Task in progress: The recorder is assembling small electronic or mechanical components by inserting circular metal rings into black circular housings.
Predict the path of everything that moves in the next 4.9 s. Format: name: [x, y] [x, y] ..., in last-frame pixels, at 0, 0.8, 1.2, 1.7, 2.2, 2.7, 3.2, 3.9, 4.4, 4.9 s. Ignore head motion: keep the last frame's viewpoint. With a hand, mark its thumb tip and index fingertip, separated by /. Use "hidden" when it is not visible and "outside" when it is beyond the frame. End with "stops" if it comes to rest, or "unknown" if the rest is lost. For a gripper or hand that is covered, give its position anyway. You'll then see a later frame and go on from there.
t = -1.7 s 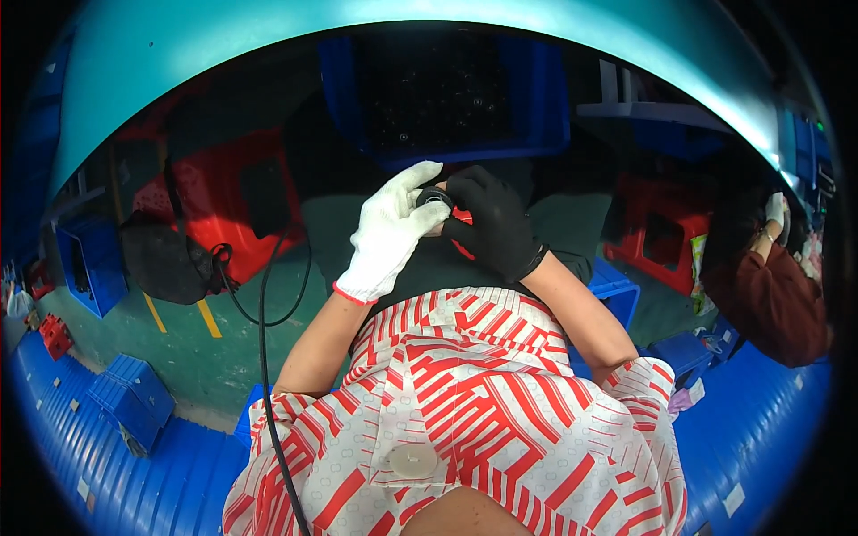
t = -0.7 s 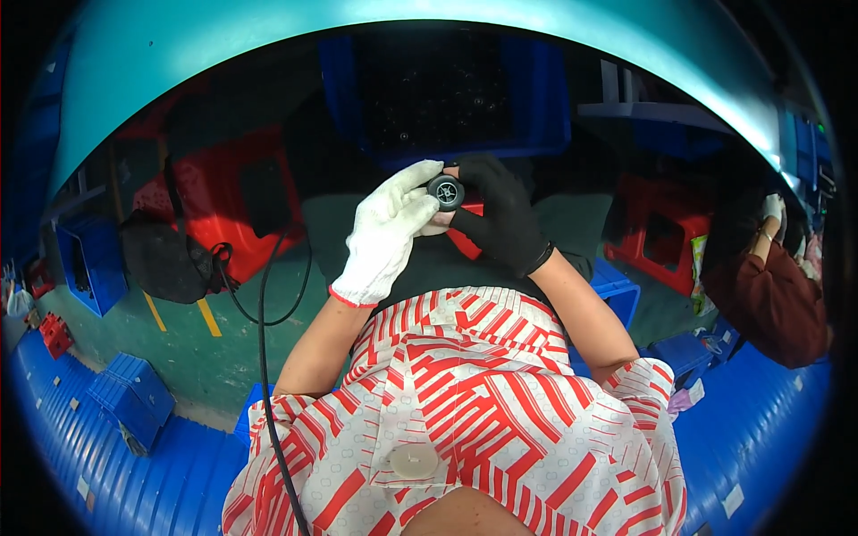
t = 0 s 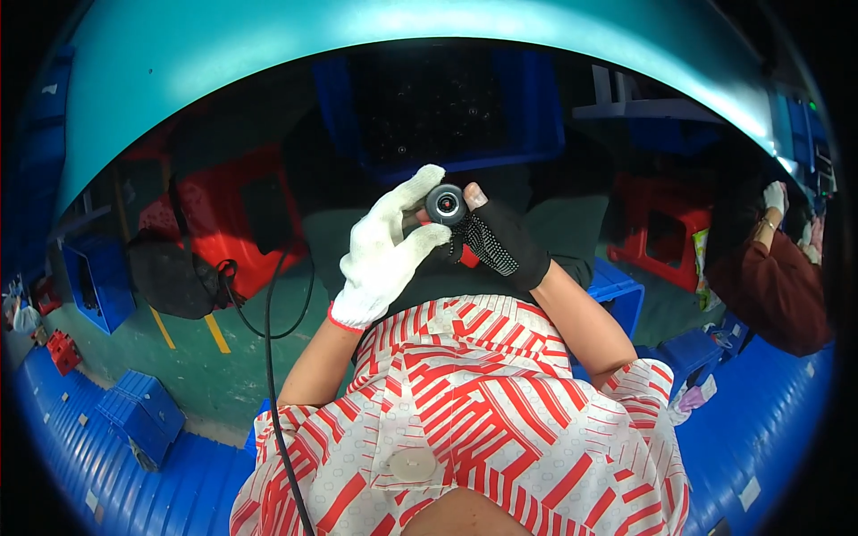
black rubber tire ring: hidden hidden hidden [533, 139] [439, 210] [429, 202] [433, 192] [422, 190] [409, 185] [415, 184]
left hand: [446, 235]/[429, 175] [432, 200]/[423, 159] [443, 196]/[434, 156] [468, 208]/[440, 134] [461, 239]/[437, 166] [444, 227]/[421, 164] [430, 214]/[416, 168] [415, 196]/[413, 163] [401, 190]/[402, 162] [411, 188]/[408, 158]
right hand: [472, 183]/[428, 210] [633, 35]/[622, 17] unknown

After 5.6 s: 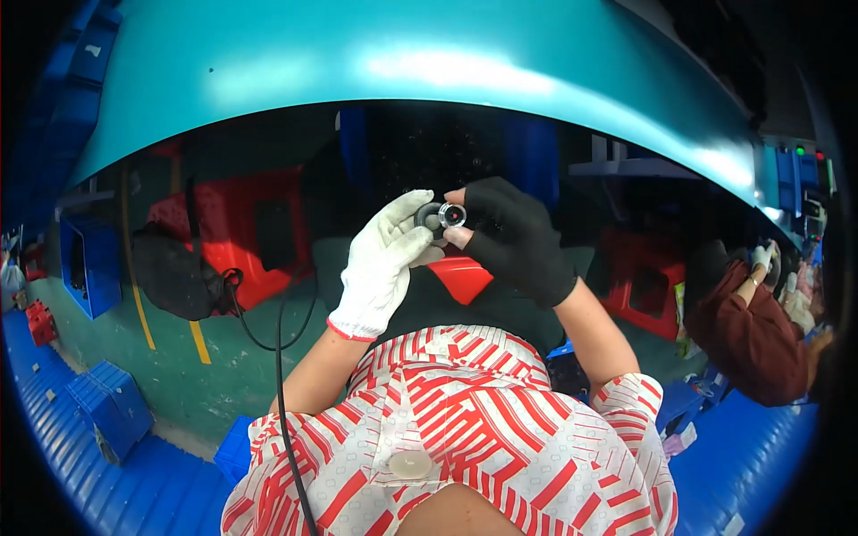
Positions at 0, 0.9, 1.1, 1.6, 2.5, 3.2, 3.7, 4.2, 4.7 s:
black rubber tire ring: [430, 220] [437, 231] [439, 235] [444, 234] [442, 239] [441, 237] [443, 233] [440, 239] [436, 239]
chrome wheel hub: [452, 216] [444, 233] [459, 228] [453, 237] [443, 244] stops
left hand: [425, 229]/[426, 195] [439, 242]/[434, 205] [439, 244]/[435, 209] [439, 247]/[437, 213] [448, 254]/[437, 214] [452, 244]/[443, 221] [445, 242]/[437, 214] [443, 242]/[439, 221] [448, 241]/[442, 222]
right hand: [458, 232]/[456, 200] [454, 248]/[450, 227] [460, 251]/[454, 224] [467, 245]/[464, 225] [457, 263]/[451, 214] [460, 252]/[456, 227] [456, 246]/[456, 217] [453, 257]/[446, 218] [446, 255]/[445, 228]

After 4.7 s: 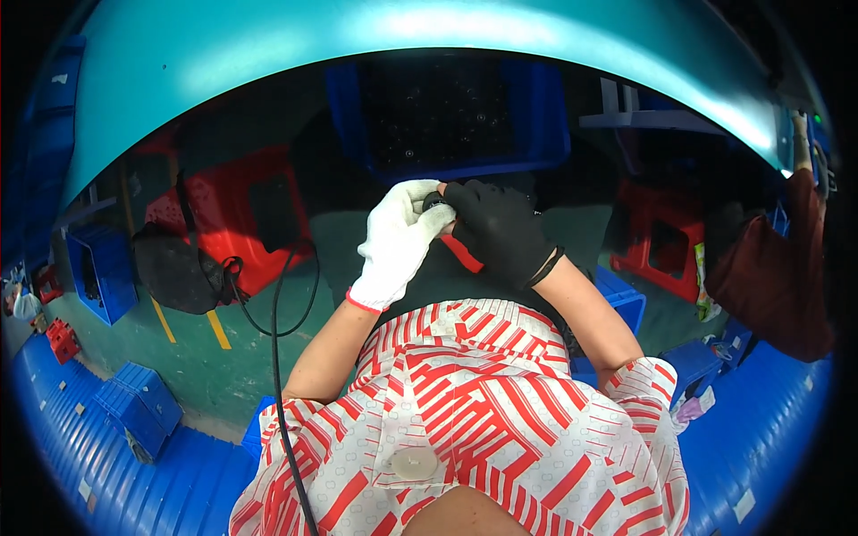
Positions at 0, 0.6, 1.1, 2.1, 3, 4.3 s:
black rubber tire ring: [436, 205] [443, 207] [441, 208] [438, 211] [443, 212] [454, 196]
left hand: [448, 207]/[441, 187] [444, 209]/[438, 185] [448, 218]/[444, 194] [445, 207]/[447, 184] [451, 212]/[442, 175] [433, 208]/[415, 162]
right hand: [447, 223]/[444, 193] [448, 226]/[450, 189] [450, 227]/[453, 198] [445, 228]/[449, 198] [451, 230]/[447, 190] [462, 207]/[448, 183]

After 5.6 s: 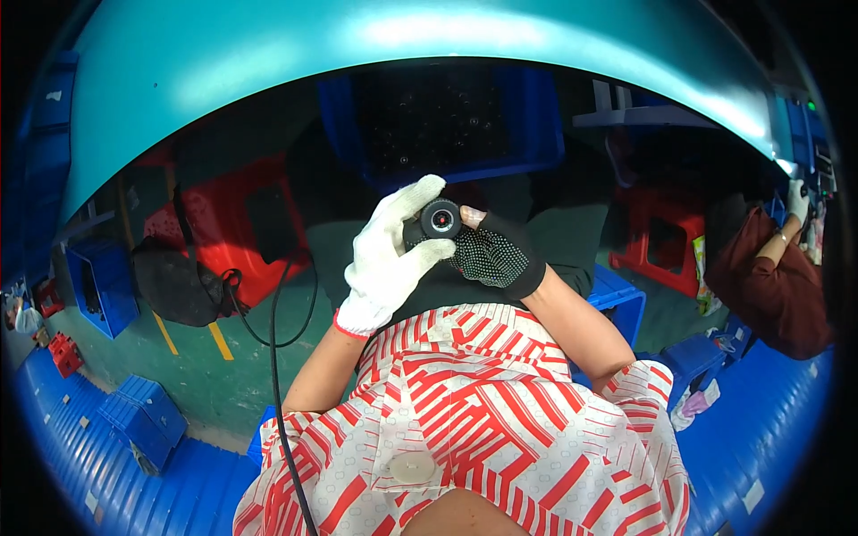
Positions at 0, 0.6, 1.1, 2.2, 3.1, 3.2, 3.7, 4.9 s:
left hand: [451, 252]/[434, 187] [446, 249]/[431, 183] [451, 247]/[433, 186] [448, 243]/[433, 182] [426, 228]/[432, 176] [425, 228]/[432, 176] [420, 218]/[420, 186] [419, 208]/[426, 181]
right hand: [469, 208]/[440, 216] [466, 211]/[433, 217] [476, 207]/[448, 216] [468, 207]/[438, 215] [456, 226]/[430, 211] [455, 227]/[430, 210] [452, 228]/[444, 204] [446, 226]/[447, 189]

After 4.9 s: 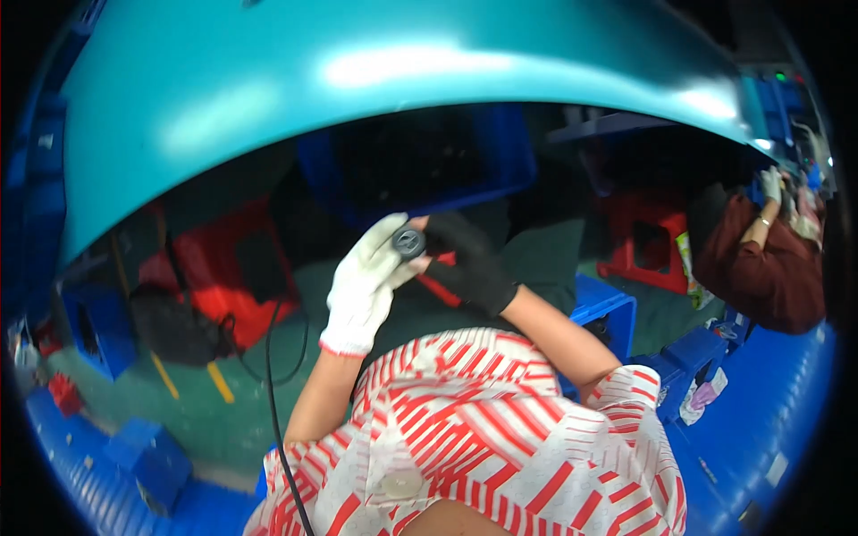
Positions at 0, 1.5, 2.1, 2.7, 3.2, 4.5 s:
black rubber tire ring: hidden [426, 230] [412, 250] [382, 224] [359, 213] [419, 251]
chrome wheel hub: hidden hidden hidden outside outside [431, 256]
left hand: [393, 246]/[399, 219] [421, 244]/[422, 196] [413, 277]/[403, 217] [380, 238]/[382, 195] [363, 230]/[358, 197] [417, 264]/[428, 220]
right hand: [420, 260]/[417, 225] [455, 247]/[457, 225] [436, 263]/[429, 244] [397, 12]/outside outside [441, 272]/[440, 245]

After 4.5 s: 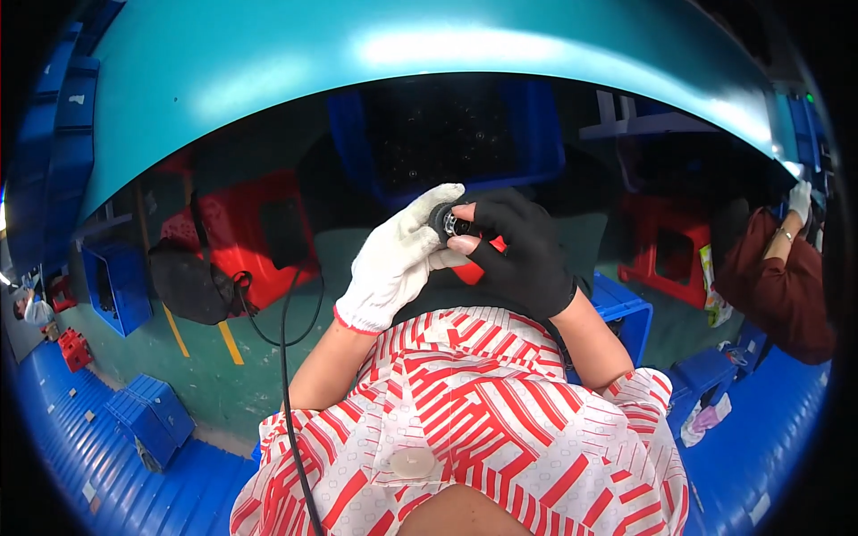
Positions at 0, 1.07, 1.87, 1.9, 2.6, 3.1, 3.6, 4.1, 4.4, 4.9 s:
chrome wheel hub: [453, 224] [446, 234] [438, 233] [439, 233] hidden hidden [433, 220] [434, 226] [435, 229] [440, 233]
left hand: [440, 233]/[455, 192] [451, 245]/[440, 204] [444, 236]/[437, 210] [447, 236]/[439, 210] [443, 234]/[441, 215] [439, 223]/[438, 203] stops
right hand: [462, 243]/[464, 216] [456, 241]/[453, 215] [453, 244]/[445, 207] [453, 244]/[443, 206] [445, 250]/[445, 228] [452, 239]/[446, 203] [445, 245]/[441, 211] stops

